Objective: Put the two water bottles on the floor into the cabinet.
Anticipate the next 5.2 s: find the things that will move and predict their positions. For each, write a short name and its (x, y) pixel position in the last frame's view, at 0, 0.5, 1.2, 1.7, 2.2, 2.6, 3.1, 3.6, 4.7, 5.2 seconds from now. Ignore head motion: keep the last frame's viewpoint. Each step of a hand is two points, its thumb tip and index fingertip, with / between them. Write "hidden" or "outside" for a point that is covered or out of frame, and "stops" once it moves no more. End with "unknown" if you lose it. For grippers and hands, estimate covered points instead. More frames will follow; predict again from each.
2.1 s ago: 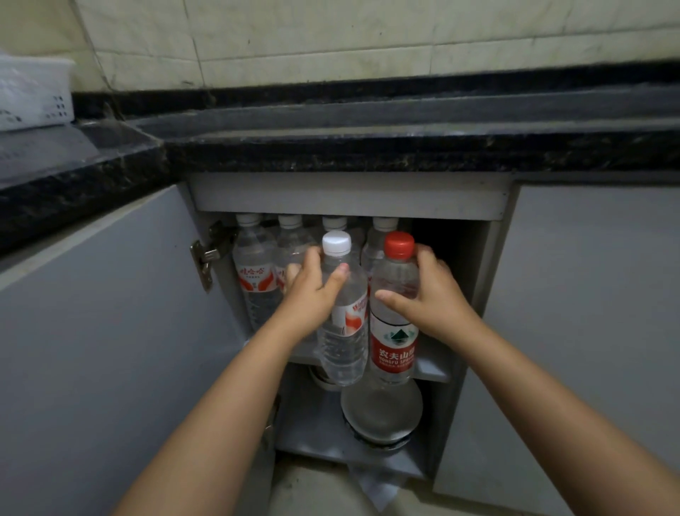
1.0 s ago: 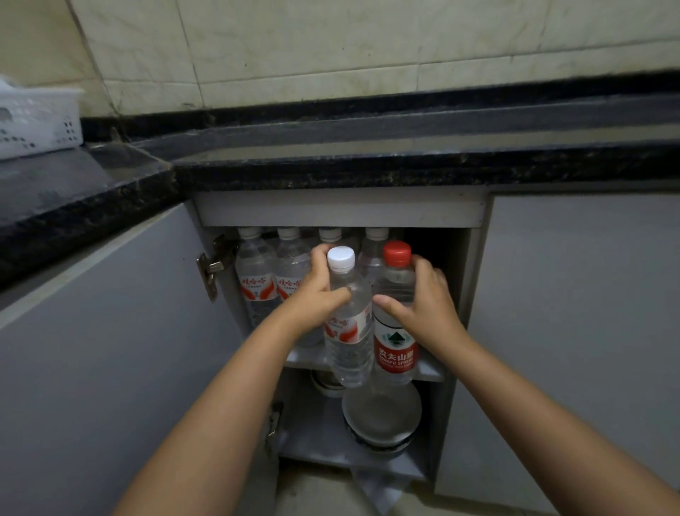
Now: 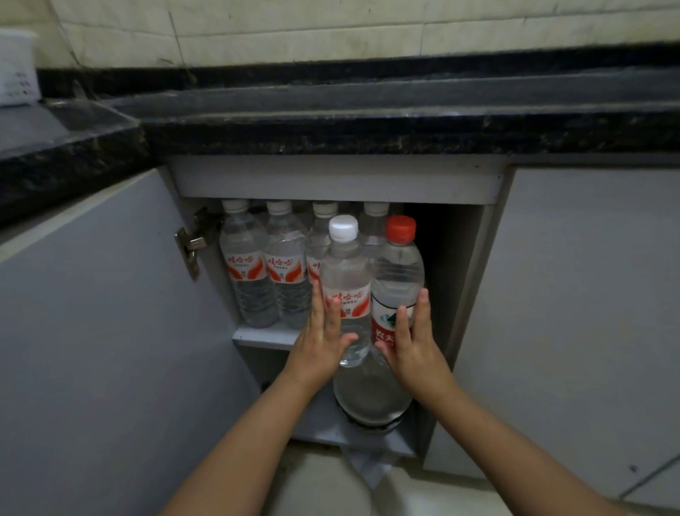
white-capped water bottle: (346, 295) (344, 292) (334, 274) (333, 269) stops
red-capped water bottle: (397, 290) (392, 284) (380, 267) (378, 266) (379, 266) (378, 262) (380, 268) stops
left hand: (358, 340)/(338, 287) (357, 326)/(338, 284) (345, 311)/(320, 257) (334, 309)/(302, 278) (331, 325)/(307, 273) (335, 308)/(310, 277) (331, 352)/(339, 315) (672, 504)/(625, 432) outside outside
right hand: (367, 336)/(403, 292) (374, 331)/(389, 295) (360, 322)/(391, 266) (360, 324)/(390, 276) (361, 329)/(382, 280) (363, 322)/(377, 275) (386, 355)/(393, 320) outside outside outside

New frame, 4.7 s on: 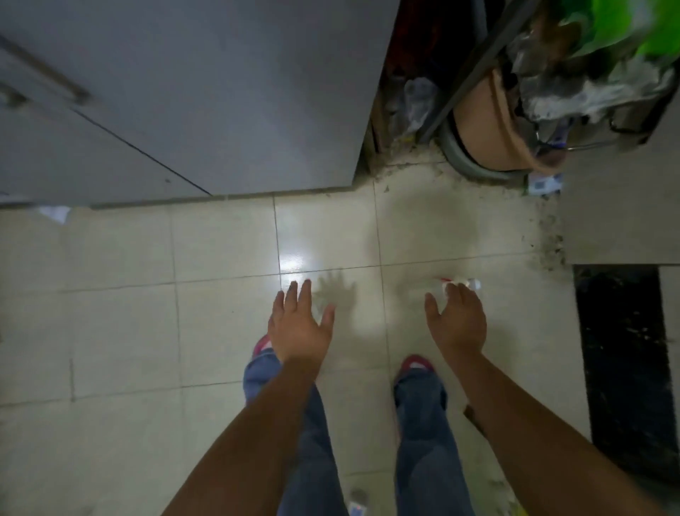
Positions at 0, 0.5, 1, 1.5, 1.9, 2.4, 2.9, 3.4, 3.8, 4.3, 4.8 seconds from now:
white-capped water bottle: (308, 309) (308, 309) (328, 284) (334, 299) (281, 346) outside outside outside outside outside outside
white-capped water bottle: (446, 285) (446, 285) (427, 276) (404, 273) (363, 298) (35, 391) outside outside outside outside outside
left hand: (327, 300)/(302, 275) (333, 311)/(297, 322) (338, 288)/(325, 285) (345, 309)/(337, 289) (297, 338)/(274, 317) outside outside outside outside outside outside
right hand: (429, 295)/(449, 287) (423, 286)/(450, 295) (405, 290)/(430, 274) (392, 283)/(403, 258) (359, 330)/(354, 292) outside outside outside outside outside outside

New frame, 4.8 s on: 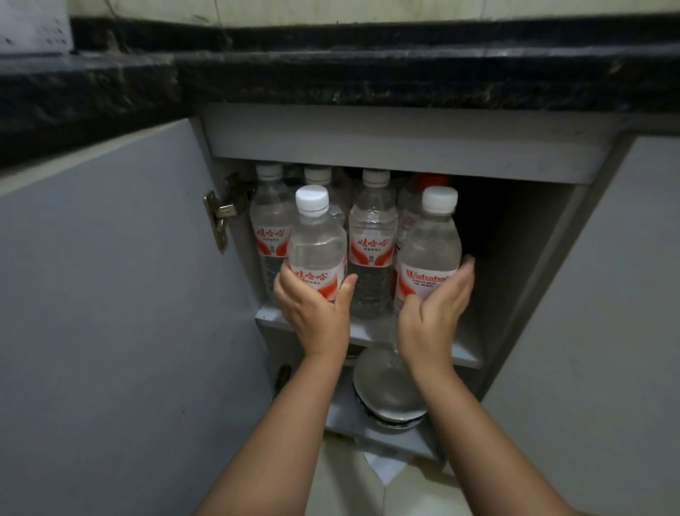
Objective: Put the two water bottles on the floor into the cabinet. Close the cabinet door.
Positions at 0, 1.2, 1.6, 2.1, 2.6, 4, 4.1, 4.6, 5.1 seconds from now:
white-capped water bottle: (317, 268) (307, 280) (270, 262) (270, 260) (269, 245) (262, 218) (262, 218) (262, 218) hidden
white-capped water bottle: (427, 275) (398, 285) (327, 268) (324, 268) (318, 250) (321, 239) stops
gray cabinet door: (127, 325) (127, 325) (127, 325) (127, 325) (127, 325) (127, 325) (171, 395) (196, 381) (324, 316)
left hand: (358, 265)/(287, 259) (327, 296)/(272, 267) (291, 278)/(234, 249) (300, 323)/(265, 285) (285, 290)/(256, 256) unknown
right hand: (411, 292)/(461, 259) (377, 308)/(418, 244) (312, 292)/(341, 232) (316, 321)/(333, 266) (319, 336)/(321, 268) (332, 372)/(328, 288) (192, 391)/(211, 262) unknown

